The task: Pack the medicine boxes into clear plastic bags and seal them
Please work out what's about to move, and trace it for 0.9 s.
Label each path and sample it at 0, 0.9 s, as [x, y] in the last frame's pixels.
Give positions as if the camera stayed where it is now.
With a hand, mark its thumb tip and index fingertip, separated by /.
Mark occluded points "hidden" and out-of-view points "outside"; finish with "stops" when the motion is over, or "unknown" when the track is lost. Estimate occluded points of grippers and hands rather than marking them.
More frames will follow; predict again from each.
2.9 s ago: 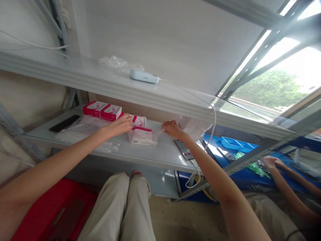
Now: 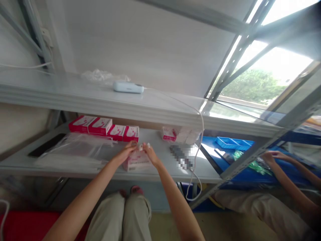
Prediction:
right hand: [145, 142]/[142, 151] [148, 155]/[145, 154]

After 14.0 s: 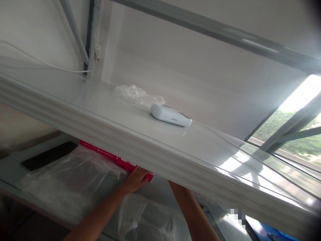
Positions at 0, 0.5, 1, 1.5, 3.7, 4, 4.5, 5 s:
pink and white medicine box: [145, 175] [146, 176] [155, 178] [169, 181] outside stops
clear plastic zip bag: [148, 220] [148, 220] [148, 220] [148, 220] [158, 210] [156, 214] [155, 219] [155, 216]
left hand: [146, 181]/[152, 175] [153, 187]/[152, 177] unknown

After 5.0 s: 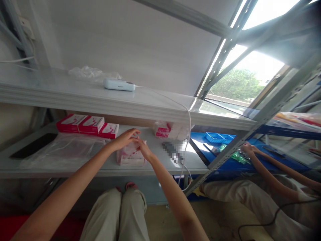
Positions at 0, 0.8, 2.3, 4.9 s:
pink and white medicine box: [132, 155] [132, 155] [164, 127] [164, 127]
left hand: [137, 139]/[140, 138] [134, 147]/[135, 143] unknown
right hand: [136, 137]/[131, 140] [137, 138]/[133, 146] [137, 145]/[139, 147] unknown

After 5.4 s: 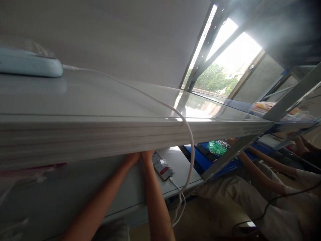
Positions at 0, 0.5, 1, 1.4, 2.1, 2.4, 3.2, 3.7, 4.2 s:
clear plastic zip bag: hidden hidden hidden outside outside outside outside outside [46, 240]
left hand: [141, 146]/[142, 140] [142, 145]/[141, 137] [118, 158]/[120, 146] outside outside outside outside unknown

